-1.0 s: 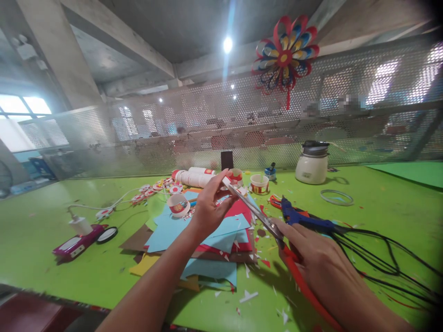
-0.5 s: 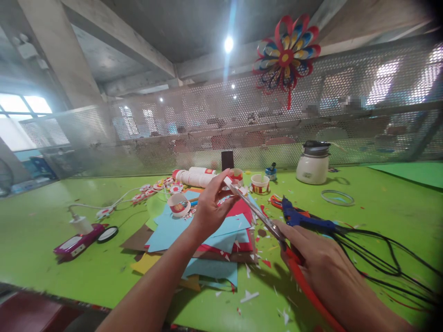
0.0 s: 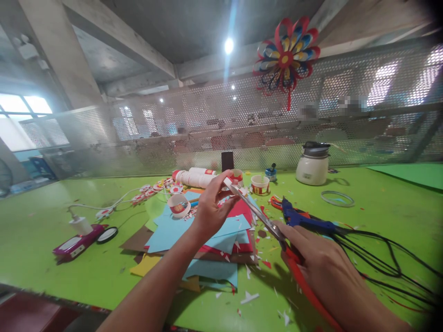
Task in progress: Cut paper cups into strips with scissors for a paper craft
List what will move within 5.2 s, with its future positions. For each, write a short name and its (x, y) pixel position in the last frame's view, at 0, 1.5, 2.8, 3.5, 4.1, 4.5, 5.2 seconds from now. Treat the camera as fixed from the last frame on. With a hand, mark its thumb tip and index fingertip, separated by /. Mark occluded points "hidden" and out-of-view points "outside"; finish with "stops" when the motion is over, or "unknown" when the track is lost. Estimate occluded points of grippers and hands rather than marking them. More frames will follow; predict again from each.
red and yellow handled scissors: (280, 237) hidden (275, 221) (269, 237) (272, 235) (262, 242) (253, 246)
round white paper cup base with red center: (229, 184) (227, 188) (221, 186) (195, 223) (200, 229) (196, 226) (193, 231)
left hand: (239, 198)/(233, 173) (235, 199)/(233, 178) (221, 189)/(227, 174) (195, 217)/(203, 212) (193, 219)/(207, 214) (189, 216)/(205, 216) (186, 214)/(201, 226)

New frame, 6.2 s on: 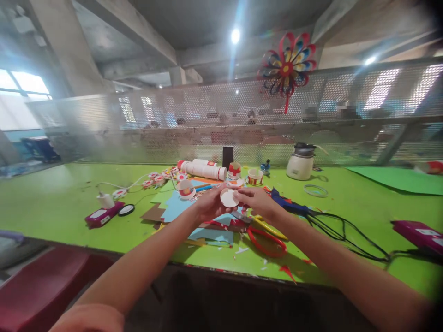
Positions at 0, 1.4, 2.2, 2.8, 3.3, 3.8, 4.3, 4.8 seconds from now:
round white paper cup base with red center: (230, 197) (233, 199) (188, 189) (163, 195) (157, 199) (153, 203) (148, 206) (146, 206)
left hand: (228, 184)/(240, 189) (233, 204)/(233, 190) (181, 187)/(191, 181) (159, 191)/(166, 191) (154, 198)/(150, 196) (150, 206)/(146, 202) (150, 206)/(143, 206) (206, 189)/(208, 192)
right hand: (232, 194)/(231, 200) (246, 204)/(243, 205) (245, 206)/(244, 207) (242, 214)/(240, 215) (238, 219)/(237, 224) (237, 220)/(237, 228) (238, 217)/(237, 224) (243, 205)/(250, 220)

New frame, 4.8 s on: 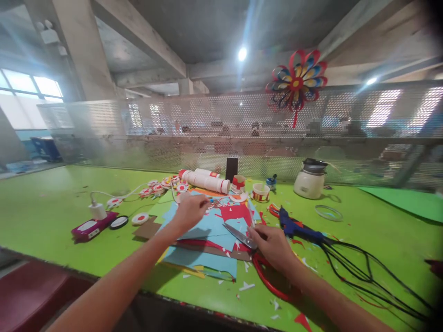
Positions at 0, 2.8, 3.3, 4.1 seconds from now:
red and white paper cup: hidden (211, 165) (210, 166) (236, 171)
long stack of nested paper cups: (207, 173) (199, 170) (198, 170) (208, 175)
right hand: (249, 227)/(256, 246) (212, 167)/(214, 164) (213, 162)/(215, 160) (240, 167)/(237, 168)

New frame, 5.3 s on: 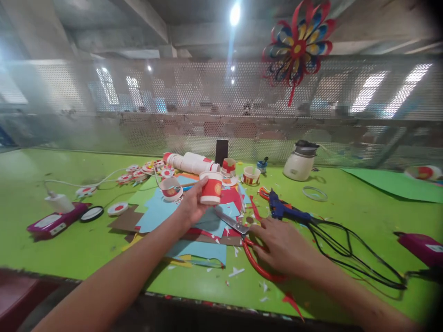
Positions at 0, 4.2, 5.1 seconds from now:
red and yellow handled scissors: (240, 229) (284, 199) (275, 208)
red and white paper cup: (211, 188) (223, 189) (242, 213)
left hand: (209, 178)/(213, 177) (222, 189)/(218, 178) (243, 203)/(244, 209)
right hand: (257, 241)/(252, 235) (269, 209)/(264, 204) (256, 221)/(259, 202)

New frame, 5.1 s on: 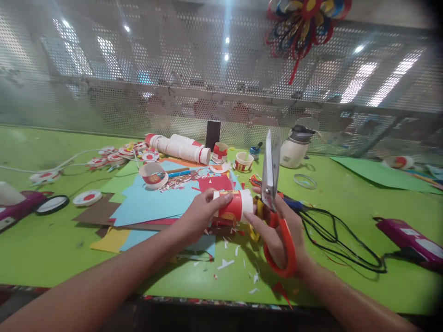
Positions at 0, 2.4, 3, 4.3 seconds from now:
red and yellow handled scissors: (269, 198) (251, 217) (250, 216) hidden
red and white paper cup: (233, 205) (199, 165) (203, 169) (206, 172)
left hand: (234, 194)/(235, 200) (192, 162)/(195, 149) (199, 167)/(201, 154) (202, 170)/(204, 157)
right hand: (248, 214)/(253, 192) (251, 236)/(244, 212) (251, 233)/(234, 214) unknown

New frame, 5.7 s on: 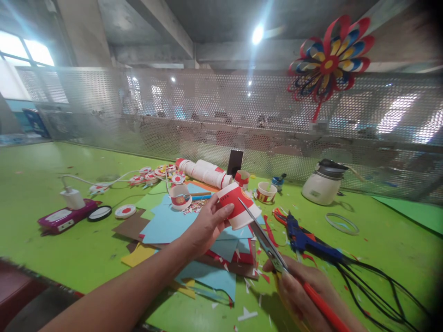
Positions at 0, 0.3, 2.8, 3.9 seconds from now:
red and white paper cup: (239, 206) (240, 210) (233, 197) (243, 205)
left hand: (235, 206)/(234, 190) (237, 209)/(235, 192) (230, 209)/(225, 188) (241, 222)/(235, 195)
right hand: (278, 270)/(263, 279) (278, 269)/(264, 279) (286, 261)/(269, 270) (274, 268)/(273, 243)

